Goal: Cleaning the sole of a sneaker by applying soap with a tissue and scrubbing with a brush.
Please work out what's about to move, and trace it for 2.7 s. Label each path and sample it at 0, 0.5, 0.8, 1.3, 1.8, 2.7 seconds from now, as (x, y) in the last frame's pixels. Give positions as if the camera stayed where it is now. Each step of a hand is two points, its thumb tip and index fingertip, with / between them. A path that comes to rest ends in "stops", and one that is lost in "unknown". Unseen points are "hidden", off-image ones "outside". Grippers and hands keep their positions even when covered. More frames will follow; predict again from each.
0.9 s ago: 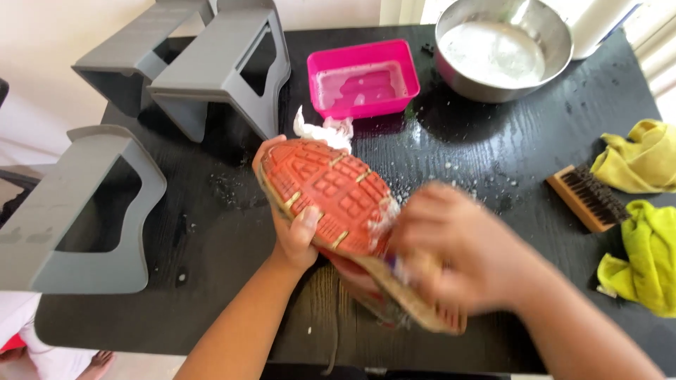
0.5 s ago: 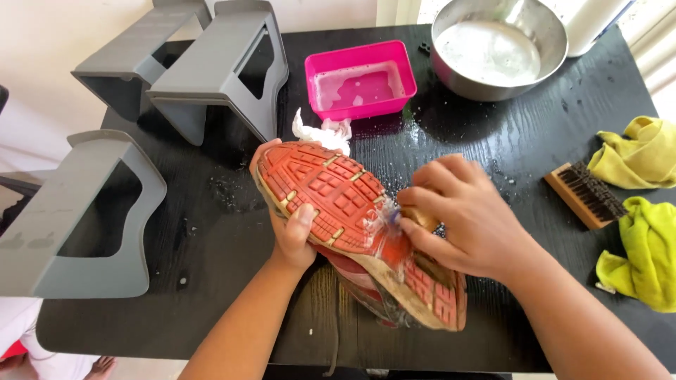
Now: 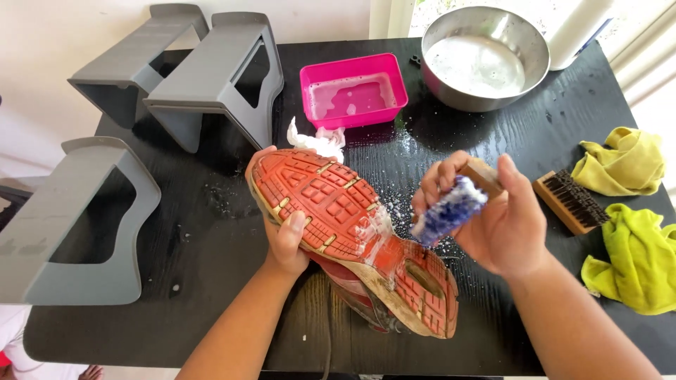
wooden brush with blue and white bristles: (458, 201) (435, 201) (396, 257) (397, 258) (404, 253) (404, 220)
left hand: (302, 212)/(293, 167) (300, 214)/(290, 171) (304, 212)/(275, 158) (301, 212)/(282, 162) (301, 209)/(282, 161) (311, 192)/(285, 137)
right hand: (485, 161)/(448, 186) (470, 192)/(432, 167) (407, 267)/(385, 243) (391, 288)/(367, 243) (405, 272)/(391, 246) (399, 245)/(397, 228)

